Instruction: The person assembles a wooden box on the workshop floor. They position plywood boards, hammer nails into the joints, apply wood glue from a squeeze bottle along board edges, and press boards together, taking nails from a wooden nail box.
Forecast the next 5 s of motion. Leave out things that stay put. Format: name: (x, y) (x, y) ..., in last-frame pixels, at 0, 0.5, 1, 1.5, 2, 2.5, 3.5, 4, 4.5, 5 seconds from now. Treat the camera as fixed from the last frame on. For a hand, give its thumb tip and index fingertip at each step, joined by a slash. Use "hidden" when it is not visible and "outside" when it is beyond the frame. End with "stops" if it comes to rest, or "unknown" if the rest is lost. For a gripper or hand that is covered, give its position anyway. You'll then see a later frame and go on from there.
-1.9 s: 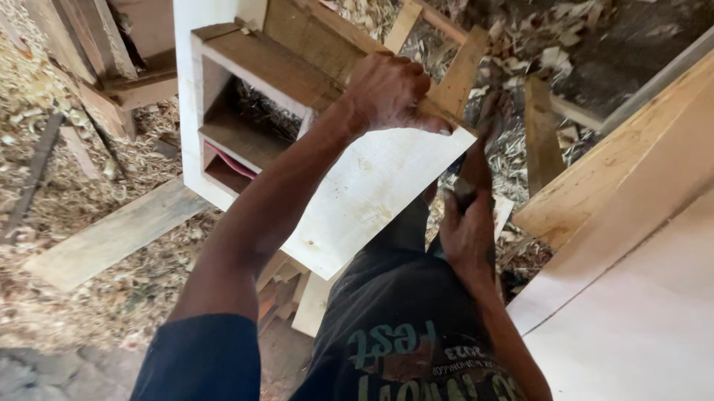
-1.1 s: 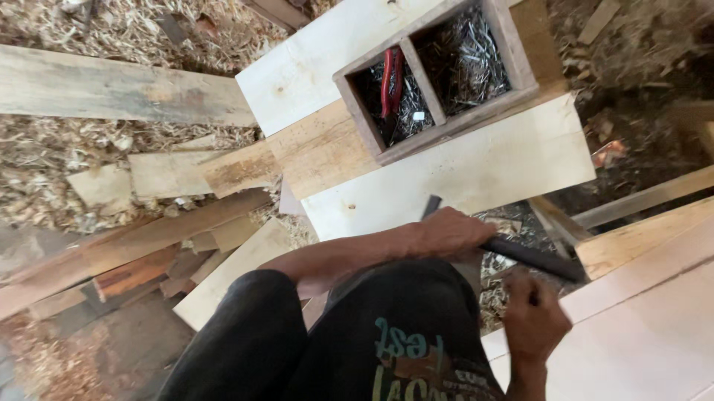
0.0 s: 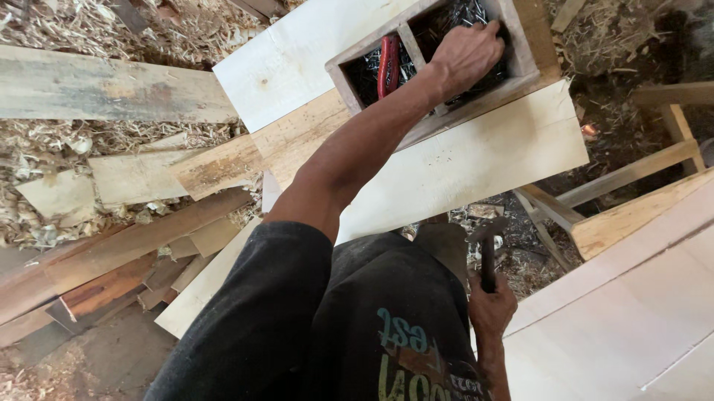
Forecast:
black-handled hammer: (488, 258) (485, 253) (519, 247) (545, 245) (553, 267) (536, 242) (570, 229) (546, 215) (551, 203) (571, 203)
small steel nail: hidden hidden (543, 170) (550, 212) (600, 150) (600, 152) (597, 140) stops
left hand: (493, 50)/(489, 49) (473, 52)/(490, 39) (496, 173)/(503, 166) (500, 191)/(501, 183) (529, 151)/(539, 144) (540, 156)/(554, 147) (511, 197)/(534, 150) (493, 196)/(522, 149) (499, 201)/(527, 152) (502, 197)/(531, 145)
right hand: (472, 271)/(482, 280) (469, 269)/(477, 269) (503, 262)/(490, 267) (522, 255)/(519, 264) (533, 260)/(544, 268) (509, 248)/(516, 251) (550, 239)/(546, 250) (536, 214)/(518, 218) (543, 211)/(550, 217) (559, 207)/(561, 213)

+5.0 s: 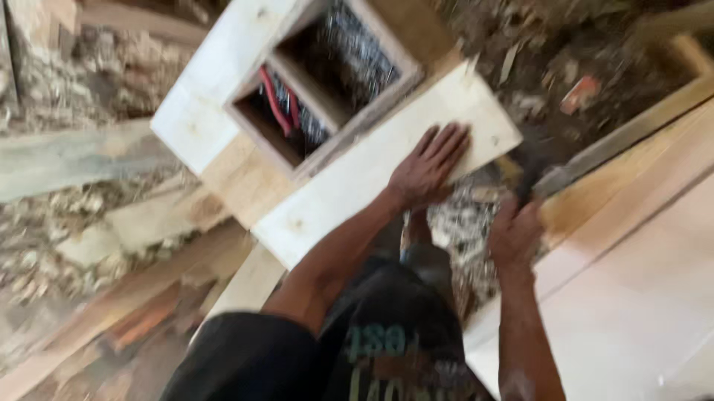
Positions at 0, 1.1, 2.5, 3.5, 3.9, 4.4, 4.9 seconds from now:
black-handled hammer: (524, 187) (605, 301) (508, 167) (517, 184) (638, 226) (642, 296) (626, 308)
wooden nail box with two compartments: (324, 84) (324, 84) (324, 84) (324, 84) (324, 84) (320, 48) (320, 58)
left hand: (452, 191)/(467, 133) (457, 190)/(470, 133) (453, 180)/(467, 124) (455, 178)/(471, 116) (464, 175)/(469, 112) (287, 112)/(258, 106) (283, 134)/(284, 130)
right hand: (509, 194)/(518, 198) (544, 221)/(526, 225) (503, 186)/(505, 195) (512, 197)/(510, 199) (605, 243)/(590, 258) (607, 284)/(635, 301) (402, 136)/(407, 138)

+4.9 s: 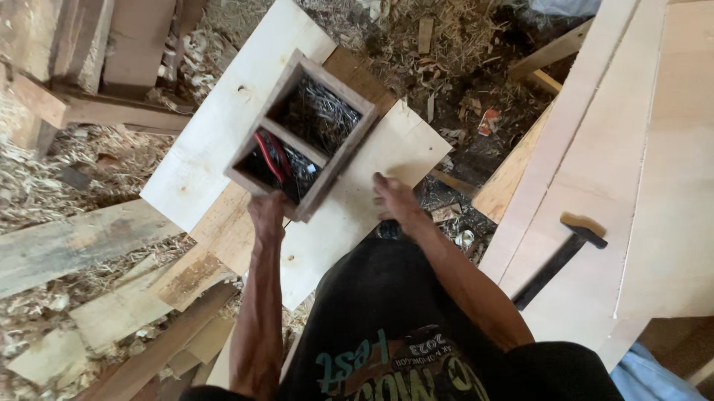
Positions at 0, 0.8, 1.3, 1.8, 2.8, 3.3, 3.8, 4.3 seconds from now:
wooden nail box with two compartments: (301, 136) (583, 127) (615, 136) (611, 161) stops
brown plank with a dark knot: (229, 223) (229, 223) (300, 154) (296, 156) (253, 138) (252, 127) stops
left hand: (281, 194)/(280, 192) (405, 186)/(384, 164) (237, 227)/(217, 243) (225, 231)/(232, 242) (223, 229)/(200, 230) (331, 208)/(323, 203) (354, 190)/(345, 183) (488, 201)/(490, 193)
right hand: (376, 177)/(377, 180) (655, 159)/(625, 144) (630, 155)/(606, 162) (378, 96)/(384, 88) (468, 138)/(467, 136) (683, 168)/(686, 157) (646, 133)/(647, 127) (507, 197)/(497, 198)

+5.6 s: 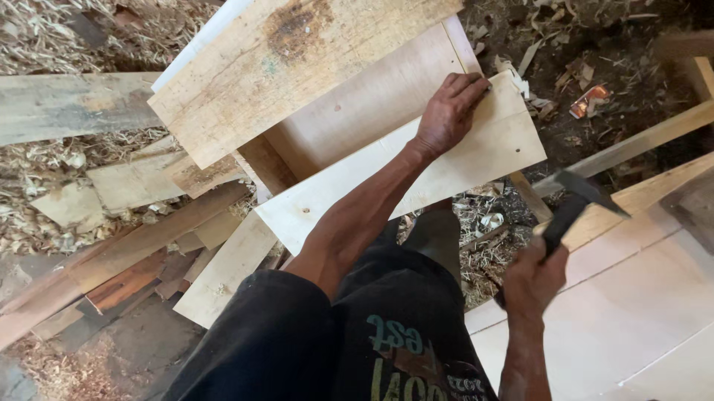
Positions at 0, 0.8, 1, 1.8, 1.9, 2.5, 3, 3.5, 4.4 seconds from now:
black-handled hammer: (561, 223) (524, 124) (619, 195) (558, 184) (502, 131) (561, 222) (650, 317) (632, 305) (651, 308)
left hand: (476, 99)/(486, 81) (455, 111)/(435, 107) (451, 105)/(434, 118) (447, 106)/(431, 117) (448, 105)/(432, 115) (430, 102)/(425, 104) outside outside (640, 212)/(644, 190)
right hand: (538, 238)/(538, 239) (509, 145)/(525, 148) (540, 170)/(557, 156) (502, 157)/(520, 163) (495, 159)/(514, 164) (549, 221)/(546, 238) (639, 298)/(623, 297) (626, 290)/(608, 293) (630, 285)/(620, 290)

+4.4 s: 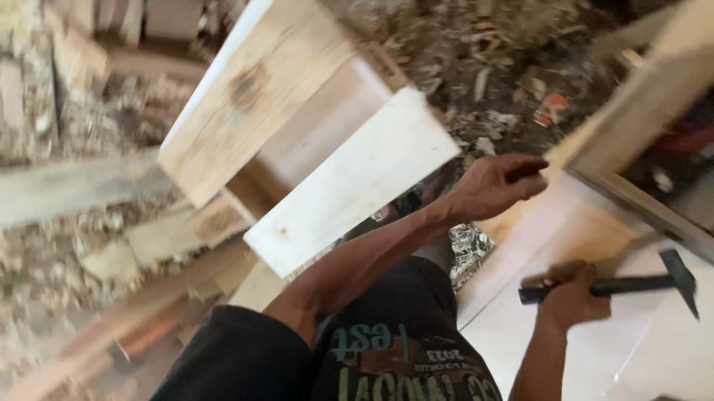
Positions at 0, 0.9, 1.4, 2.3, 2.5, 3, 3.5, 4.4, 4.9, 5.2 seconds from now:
black-handled hammer: (619, 286) (315, 183) (289, 216) (249, 212) (287, 219) (291, 216) (293, 203) (341, 205) (526, 291) (564, 308)
left hand: (538, 184)/(543, 166) (274, 223)/(274, 220) (279, 222)/(275, 218) (273, 228)/(269, 224) (277, 221)/(293, 214) (276, 221)/(288, 211) (276, 221)/(290, 213) (277, 225)/(293, 222) (258, 224)/(251, 221) (334, 178)/(332, 168)
right hand: (588, 264)/(580, 271) (324, 211)/(331, 212) (297, 237)/(312, 233) (260, 238)/(275, 228) (282, 238)/(294, 227) (302, 227)/(310, 216) (307, 224)/(318, 216) (346, 229)/(360, 226) (502, 275)/(497, 285) (546, 287)/(536, 293)

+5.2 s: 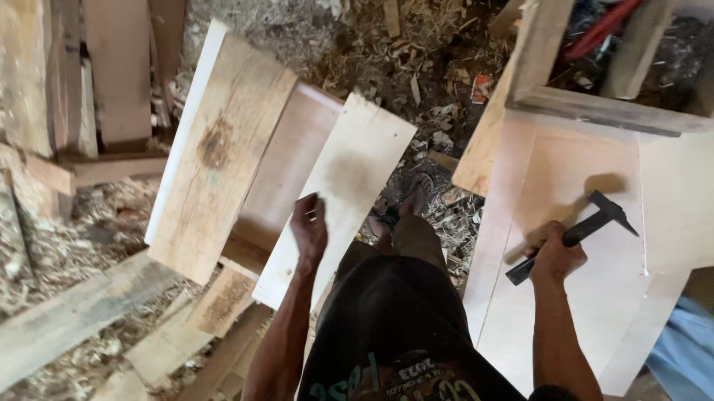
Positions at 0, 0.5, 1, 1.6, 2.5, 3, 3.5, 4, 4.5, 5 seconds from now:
black-handled hammer: (578, 233) (569, 231) (561, 234) (558, 233) (558, 233) (554, 234) (559, 234) (574, 232) (486, 257) (404, 265)
small steel nail: hidden hidden hidden hidden hidden hidden hidden (424, 129) (343, 222) (347, 221)
left hand: (321, 201)/(316, 194) (556, 84)/(559, 73) (667, 79)/(673, 71) (642, 56)/(651, 54) (656, 72)/(649, 66) (644, 52)/(645, 50) (692, 46)/(690, 40) (425, 140)/(424, 133) (345, 226)/(344, 220) (345, 225)/(344, 218)
right hand: (552, 222)/(548, 231) (549, 222)/(540, 233) (544, 224)/(536, 231) (541, 223)/(535, 228) (541, 222)/(536, 226) (539, 223)/(533, 229) (544, 223)/(539, 224) (558, 224)/(551, 227) (465, 265)/(469, 263) (393, 281)/(400, 285)

